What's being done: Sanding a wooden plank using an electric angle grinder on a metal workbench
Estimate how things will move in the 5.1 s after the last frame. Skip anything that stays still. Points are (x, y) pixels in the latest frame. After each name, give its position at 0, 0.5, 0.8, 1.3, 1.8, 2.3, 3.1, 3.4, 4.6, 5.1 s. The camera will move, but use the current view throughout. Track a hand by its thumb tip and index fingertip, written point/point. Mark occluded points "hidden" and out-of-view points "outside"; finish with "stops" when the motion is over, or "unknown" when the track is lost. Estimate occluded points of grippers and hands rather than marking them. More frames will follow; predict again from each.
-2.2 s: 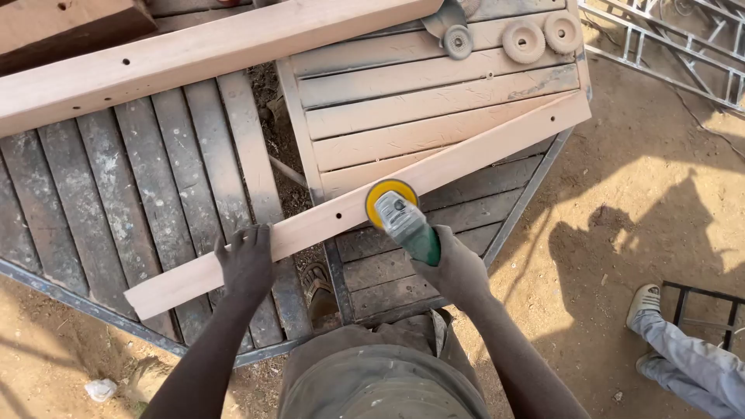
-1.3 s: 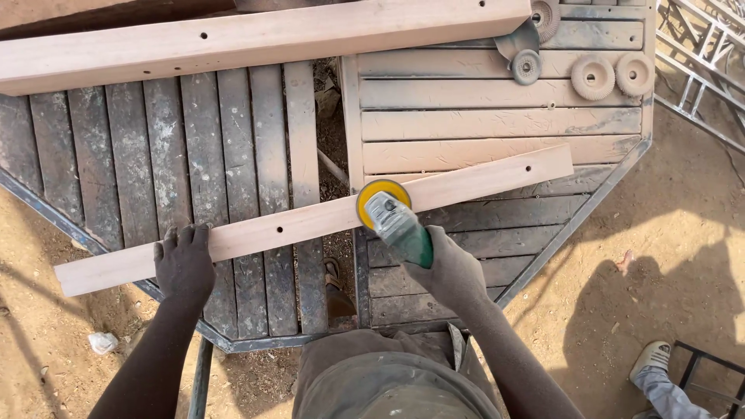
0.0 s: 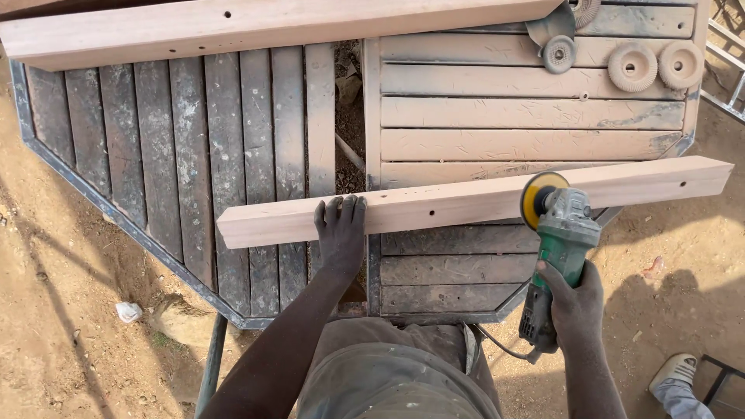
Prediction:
long narrow pale wooden plank: (475, 203) (474, 198) (433, 203) (409, 196) (442, 195) (458, 193) (466, 195) (464, 194) (445, 211) (448, 212)
green angle grinder with yellow disc: (559, 258) (462, 230) (309, 207) (248, 208) (291, 207) (395, 198) (577, 201) (580, 211) (698, 216) outside
left hand: (354, 220)/(360, 200) (225, 228)/(199, 243) (192, 256)/(228, 235) (189, 260)/(231, 235) (192, 258)/(233, 236) (217, 239)/(231, 238) (379, 212)/(338, 173) (395, 222)/(397, 186) (384, 240)/(388, 204) (393, 246)/(396, 203)
right hand: (541, 264)/(554, 265) (447, 241)/(462, 238) (287, 235)/(318, 214) (225, 241)/(256, 218) (274, 229)/(303, 209) (377, 213)/(404, 202) (560, 210)/(592, 211) (560, 220)/(581, 216) (681, 218)/(710, 217) outside

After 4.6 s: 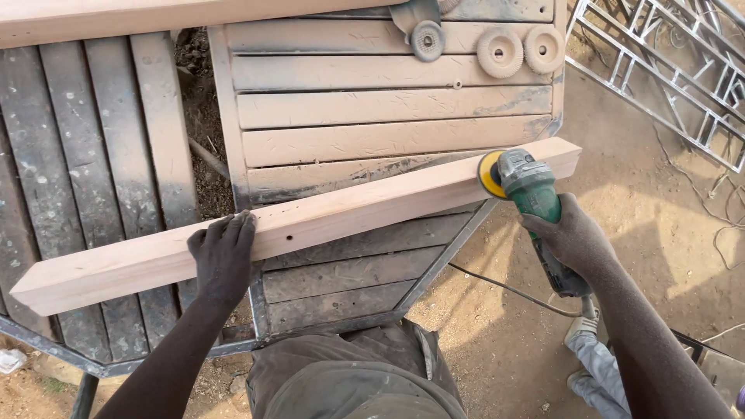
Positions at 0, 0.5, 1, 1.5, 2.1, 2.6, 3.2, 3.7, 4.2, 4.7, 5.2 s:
long narrow pale wooden plank: (320, 219) (321, 221) (340, 197) (299, 180) (258, 208) (249, 201) (219, 208) (286, 190) (289, 187) (301, 184) (311, 184)
green angle grinder with yellow disc: (539, 209) (639, 190) (541, 260) (467, 272) (294, 259) outside (8, 237) (147, 212) (350, 162) (529, 120) (640, 116)
left hand: (254, 258)/(250, 219) (261, 265)/(253, 220) (250, 242)/(249, 191) (234, 210)/(233, 163) (89, 252)/(29, 242) outside/(33, 280) outside/(16, 275) (21, 284)/(30, 274) (257, 205)/(233, 208) (289, 188)/(246, 184) (290, 192)/(247, 191)
right hand: (522, 213)/(551, 208) (618, 190)/(642, 206) (532, 262)/(535, 265) (457, 278)/(469, 283) (279, 274)/(301, 269) outside/(6, 261) outside/(35, 234) (120, 240)/(172, 211) (332, 179)/(366, 160) (513, 130)/(541, 120) (619, 116)/(657, 122)

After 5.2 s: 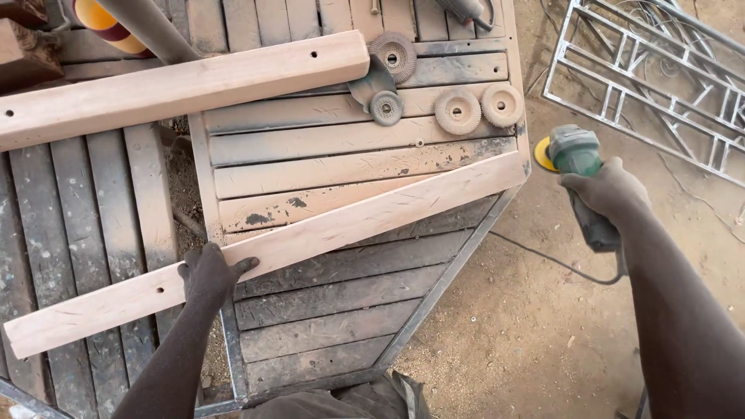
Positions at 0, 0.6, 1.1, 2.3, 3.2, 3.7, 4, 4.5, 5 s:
long narrow pale wooden plank: (279, 248) (295, 258) (300, 320) (245, 355) (303, 343) (324, 342) (314, 345) (308, 353) (304, 355)
green angle grinder with yellow disc: (582, 175) (502, 341) (487, 393) outside (163, 404) (272, 380) (192, 381) (235, 369) (158, 388)
left hand: (257, 259)/(219, 259) (296, 258)/(302, 217) (314, 322)/(315, 279) (80, 357)/(83, 347) (121, 372)/(133, 343) (128, 372)/(144, 344) (125, 359)/(139, 342) (78, 360)/(137, 343) (83, 365)/(144, 345)
right hand: (560, 176)/(601, 179) (490, 346)/(490, 345) (474, 397)/(480, 398) outside outside/(186, 399) (244, 399)/(289, 395) (175, 415)/(213, 384) (212, 404)/(254, 377) outside/(184, 394)

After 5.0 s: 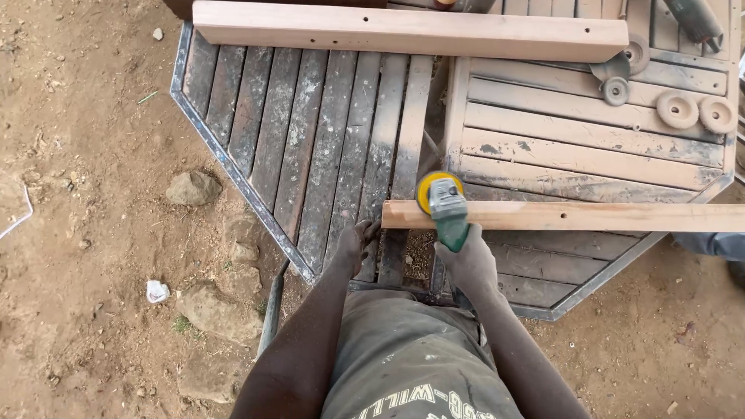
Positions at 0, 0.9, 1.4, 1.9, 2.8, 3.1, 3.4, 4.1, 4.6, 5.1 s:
green angle grinder with yellow disc: (451, 225) (453, 243) (438, 243) (485, 243) (505, 254) (524, 247) (442, 255) (457, 256) (530, 271) (453, 254)
left hand: (347, 212)/(369, 222) (330, 219)/(362, 223) (316, 231)/(349, 227) (319, 229)/(341, 225) (316, 223)/(343, 224) (325, 214)/(349, 220) (324, 212)/(348, 220) (325, 211)/(347, 221) (325, 210)/(346, 223) (352, 211)/(351, 221)
right hand: (436, 246)/(464, 237) (441, 264)/(468, 246) (428, 268)/(452, 255) (466, 263)/(495, 256) (487, 271)/(517, 265) (504, 263)/(534, 261) (436, 278)/(459, 256) (447, 278)/(472, 257) (512, 286)/(540, 279) (446, 276)/(469, 253)

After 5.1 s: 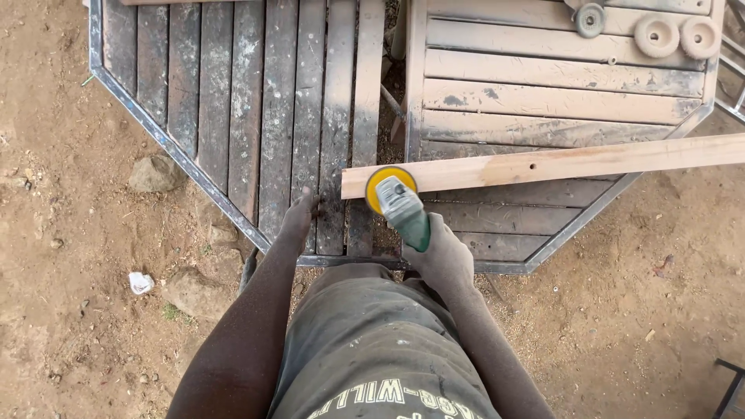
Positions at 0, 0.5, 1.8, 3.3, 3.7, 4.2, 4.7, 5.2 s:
long narrow pale wooden plank: (566, 163) (566, 163) (599, 161) (610, 154) stops
green angle grinder with yellow disc: (410, 223) (540, 205) (650, 200) (477, 213) (622, 218) (485, 216) (639, 180) (734, 177)
left hand: (307, 186)/(311, 196) (313, 198)/(312, 197) (427, 190)/(399, 184) (389, 189)/(371, 195) (388, 192)/(367, 190) (377, 193)/(365, 197) (498, 183)/(469, 186) (496, 175)/(459, 182)
right hand: (403, 248)/(427, 220) (514, 218)/(547, 219) (625, 210)/(660, 210) (472, 239)/(497, 213) (596, 226)/(630, 230) (482, 241)/(502, 206) (626, 197)/(653, 181) (701, 187)/(738, 184)

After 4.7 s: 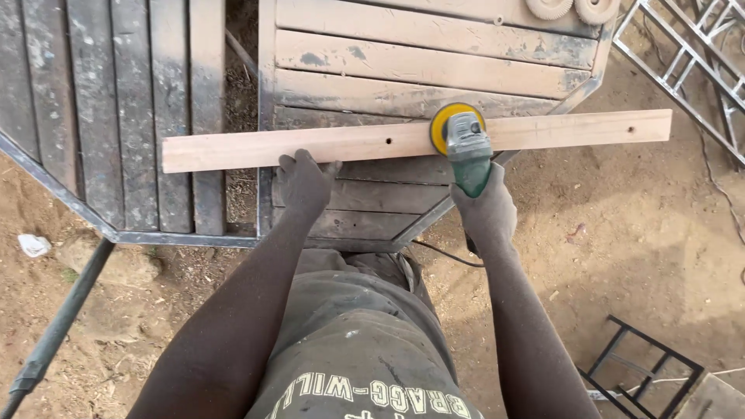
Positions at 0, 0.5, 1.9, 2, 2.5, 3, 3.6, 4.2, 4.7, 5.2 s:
long narrow pale wooden plank: (425, 139) (427, 139) (445, 136) (445, 137) (443, 138) (442, 138) (405, 139) (430, 139) (477, 137) (477, 133)
green angle grinder with yellow disc: (471, 169) (580, 168) (448, 199) (484, 195) (521, 191) (510, 192) (412, 167) (488, 182) (656, 184) (671, 172)
left hand: (340, 163)/(311, 164) (342, 153)/(306, 159) (343, 154)/(304, 157) (343, 154)/(305, 157) (341, 154)/(304, 158) (326, 152)/(306, 160) (319, 151)/(307, 158) (340, 144)/(309, 156) (521, 129)/(479, 133) (515, 132)/(472, 136)
right hand: (454, 187)/(487, 171) (548, 176)/(584, 174) (440, 224)/(468, 192) (472, 215)/(499, 192) (498, 209)/(531, 196) (488, 205)/(519, 196) (398, 192)/(428, 164) (470, 201)/(503, 185) (635, 194)/(664, 185) (650, 183)/(678, 171)

